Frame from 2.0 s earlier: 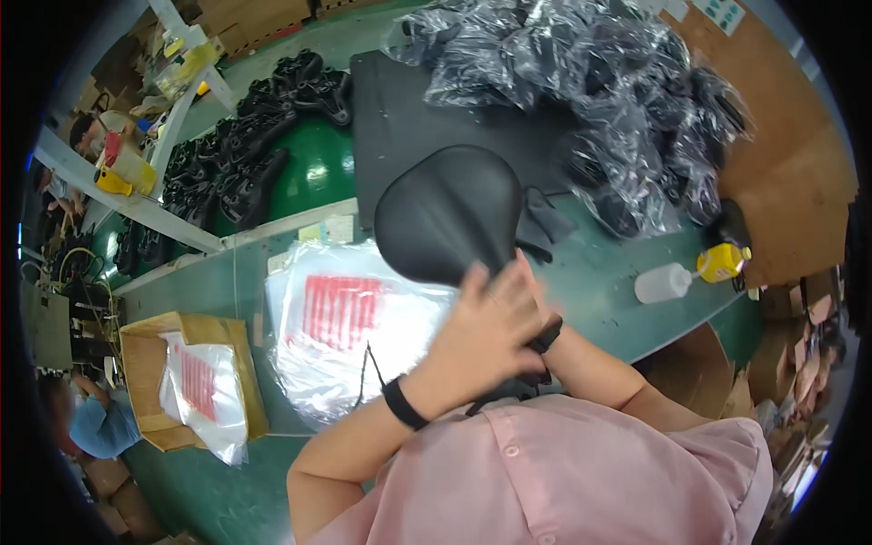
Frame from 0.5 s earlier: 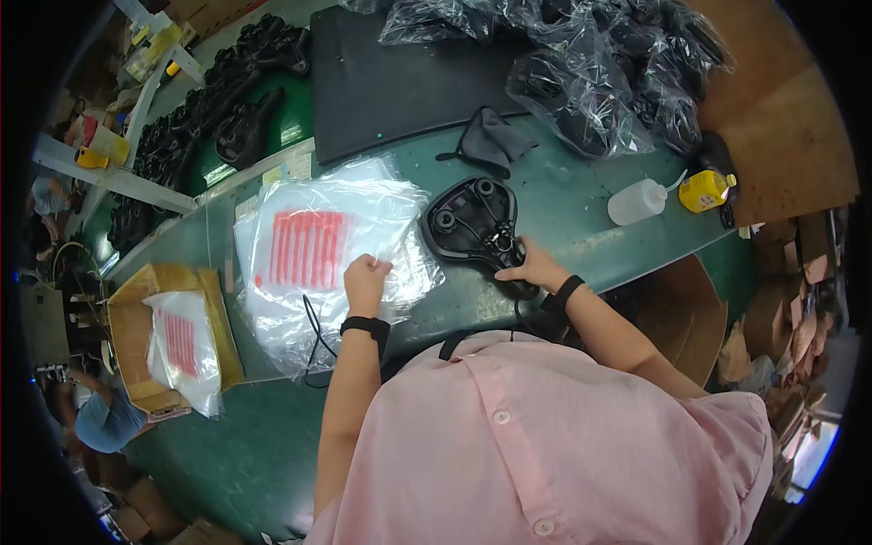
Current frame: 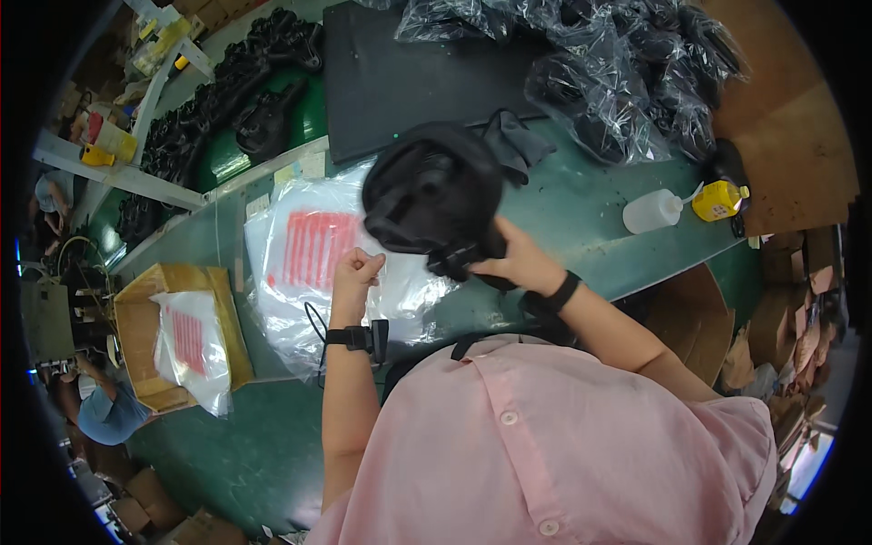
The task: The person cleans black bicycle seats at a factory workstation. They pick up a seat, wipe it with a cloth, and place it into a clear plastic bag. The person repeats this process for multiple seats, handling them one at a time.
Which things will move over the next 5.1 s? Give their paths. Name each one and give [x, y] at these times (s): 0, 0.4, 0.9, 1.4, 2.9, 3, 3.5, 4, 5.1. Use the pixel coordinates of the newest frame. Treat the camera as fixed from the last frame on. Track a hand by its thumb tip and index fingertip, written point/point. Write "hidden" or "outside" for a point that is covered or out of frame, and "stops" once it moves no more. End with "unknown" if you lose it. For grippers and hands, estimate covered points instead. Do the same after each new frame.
black bicycle seat: [436, 198] [367, 259] [368, 258] [350, 283] [350, 219] [368, 188] outside hidden hidden
clear plastic bag: [352, 266] [348, 261] [349, 264] [346, 259] [346, 214] [376, 195] outside hidden hidden
black bicycle seat: [267, 123] [267, 123] [267, 123] [267, 123] [267, 123] [267, 123] [267, 123] [282, 128] [369, 258]
left hand: [378, 259]/[378, 258] [330, 281]/[332, 281] [307, 282]/[307, 281] [297, 280]/[300, 283] [326, 305]/[319, 298] [403, 337]/[403, 320] [286, 182]/[291, 181] [270, 150]/[272, 156] [322, 278]/[299, 218]
right hand: [473, 269]/[473, 213] [425, 273]/[409, 246] [434, 269]/[416, 242] [403, 274]/[384, 259] [385, 258]/[384, 230] [385, 237]/[395, 220] [576, 14]/[579, 4] [404, 168]/[397, 162] [469, 285]/[443, 231]

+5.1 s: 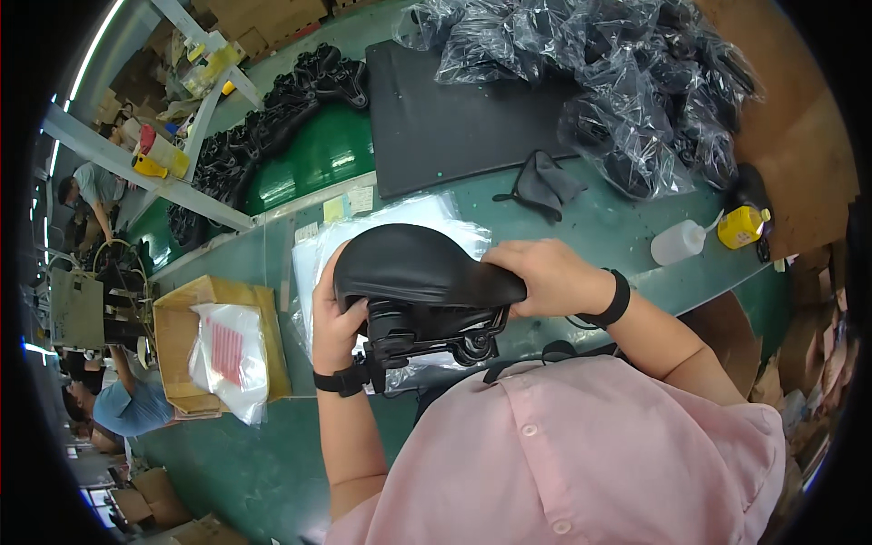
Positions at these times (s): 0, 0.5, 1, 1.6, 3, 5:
black bicycle seat: [420, 283] [493, 211] [499, 236] [539, 256] [418, 248] outside
clear plastic bag: [388, 293] [388, 293] [388, 293] [393, 294] [391, 305] outside
left hand: [375, 300]/[355, 246] [461, 319]/[436, 244] [399, 231]/[388, 218] [470, 302]/[454, 284] [391, 299]/[393, 301] [338, 203]/[334, 190]
right hand: [506, 313]/[484, 263] [559, 248]/[508, 284] [564, 260]/[516, 302] [547, 300]/[560, 272] [435, 284]/[434, 271] [638, 7]/[641, 3]

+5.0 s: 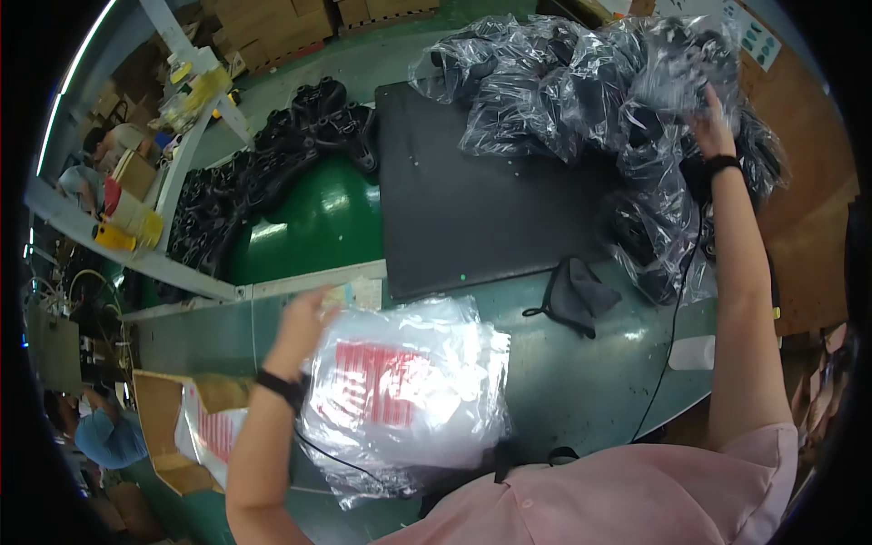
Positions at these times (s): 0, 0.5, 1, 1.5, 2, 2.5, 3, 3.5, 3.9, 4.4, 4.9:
black bicycle seat: [347, 134] [352, 135] [385, 178] [534, 345] [603, 470] [581, 465] [538, 364] [534, 372] [455, 390] [434, 424] [419, 428]
clear plastic bag: [406, 395] [406, 395] [406, 395] [406, 395] [406, 395] [406, 395] [397, 402] [406, 407] [412, 414] [413, 419] [422, 438]
left hand: [338, 310]/[333, 290] [371, 163]/[346, 174] [406, 263]/[380, 250] [587, 481]/[624, 440] [372, 375]/[343, 334] [396, 367]/[375, 336] [467, 414]/[459, 403] [424, 409]/[429, 419] [407, 408]/[407, 402] [381, 413]/[386, 408] [425, 463]/[430, 449]
right hand: [699, 97]/[699, 88] [497, 254]/[490, 244] [435, 283]/[451, 235] [557, 355]/[502, 371] [623, 438]/[558, 465] [589, 445]/[544, 452] [552, 402]/[573, 360] [533, 396]/[524, 379] [457, 412]/[450, 383] [476, 429]/[469, 390] [470, 429]/[463, 401]

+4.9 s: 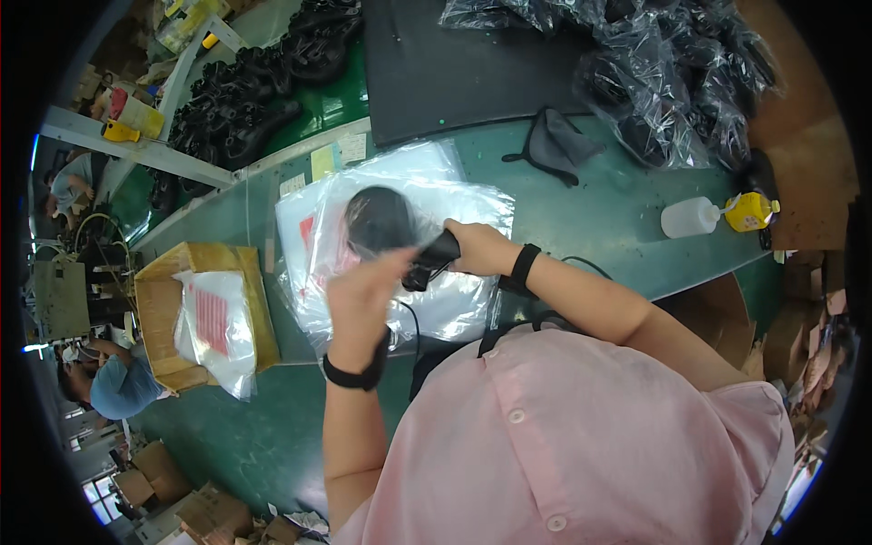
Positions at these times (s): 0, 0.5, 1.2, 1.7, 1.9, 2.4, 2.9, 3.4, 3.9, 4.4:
black bicycle seat: [395, 234] [453, 168] hidden hidden hidden hidden hidden hidden hidden hidden
clear plastic bag: [402, 259] [457, 166] hidden hidden hidden hidden hidden hidden hidden hidden
black bicycle seat: hidden hidden [286, 106] [296, 107] [361, 134] [453, 135] [554, 161] [559, 147] [503, 218] [487, 200]
left hand: [397, 263]/[403, 248] [561, 293]/[572, 274] [252, 165]/[263, 172] [300, 127]/[295, 120] [356, 144]/[356, 137] [544, 252]/[562, 183] [447, 258]/[431, 237] [467, 272]/[459, 269] [440, 263]/[439, 274] [442, 260]/[443, 263]
right hand: [456, 267]/[449, 237] [478, 214]/[494, 169] [492, 81]/[485, 80] [457, 179]/[453, 150] [424, 171]/[400, 113] [539, 186]/[487, 227] [573, 214]/[562, 218] [609, 206]/[560, 240] [536, 272]/[553, 227] [518, 260]/[504, 236]

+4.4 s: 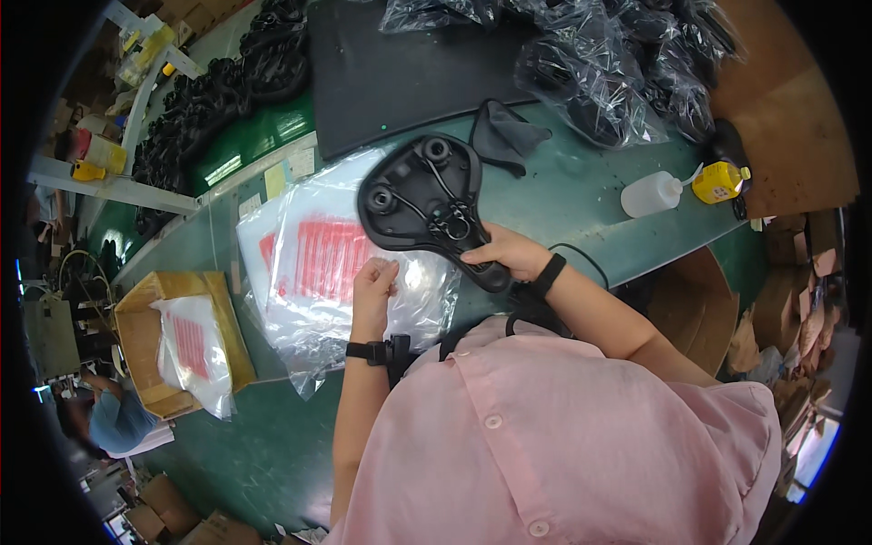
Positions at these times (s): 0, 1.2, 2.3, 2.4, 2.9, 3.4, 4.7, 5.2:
black bicycle seat: [428, 202] [379, 255] [591, 368] [580, 365] hidden hidden hidden hidden
black bicycle seat: [278, 65] [278, 65] [278, 65] [278, 65] [278, 65] [281, 78] [397, 231] [425, 294]
left hand: [393, 266]/[394, 269] [306, 274]/[314, 266] [335, 275]/[336, 266] [327, 291]/[324, 276] [223, 176]/[229, 187] [265, 104]/[276, 113] [331, 237]/[326, 217] [342, 276]/[318, 244]
right hand: [463, 259]/[450, 236] [434, 281]/[426, 245] [583, 383]/[587, 384] [579, 381]/[585, 381] [662, 297]/[658, 298] [496, 220]/[494, 230] [484, 239]/[453, 178] [522, 268]/[499, 215]

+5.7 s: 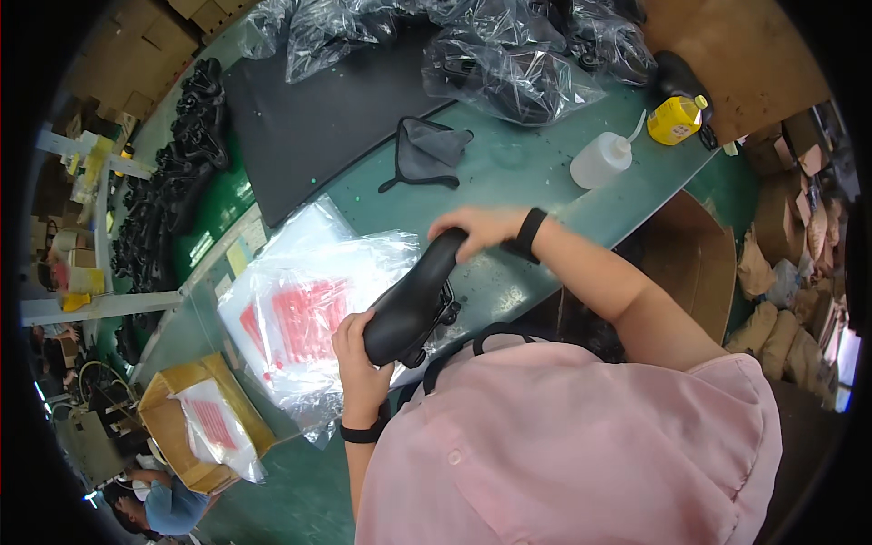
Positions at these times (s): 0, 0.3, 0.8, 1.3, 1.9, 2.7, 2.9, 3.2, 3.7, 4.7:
black bicycle seat: [416, 307] [433, 292] [422, 273] [468, 232] [468, 232] [468, 232] [468, 232] [468, 232] [468, 232] [449, 243]
gray cleaning cloth: [431, 151] [428, 150] [424, 138] [521, 188] [596, 235] [634, 113] [626, 107] [628, 109] [636, 112] [630, 208]
left hand: [383, 353]/[369, 313] [412, 337]/[406, 291] [392, 319]/[388, 269] [404, 250]/[391, 204] [586, 210]/[575, 189] [585, 196]/[584, 158] [585, 197]/[588, 162] [581, 197]/[588, 163] [587, 197]/[592, 167] [384, 259]/[376, 239]
right hand: [456, 245]/[430, 225] [437, 149]/[448, 117] [433, 152]/[434, 134] [546, 196]/[520, 184] [629, 237]/[616, 219] [651, 116]/[646, 99] [645, 110]/[638, 91] [647, 113]/[641, 93] [655, 117]/[649, 98] [658, 216]/[644, 198]

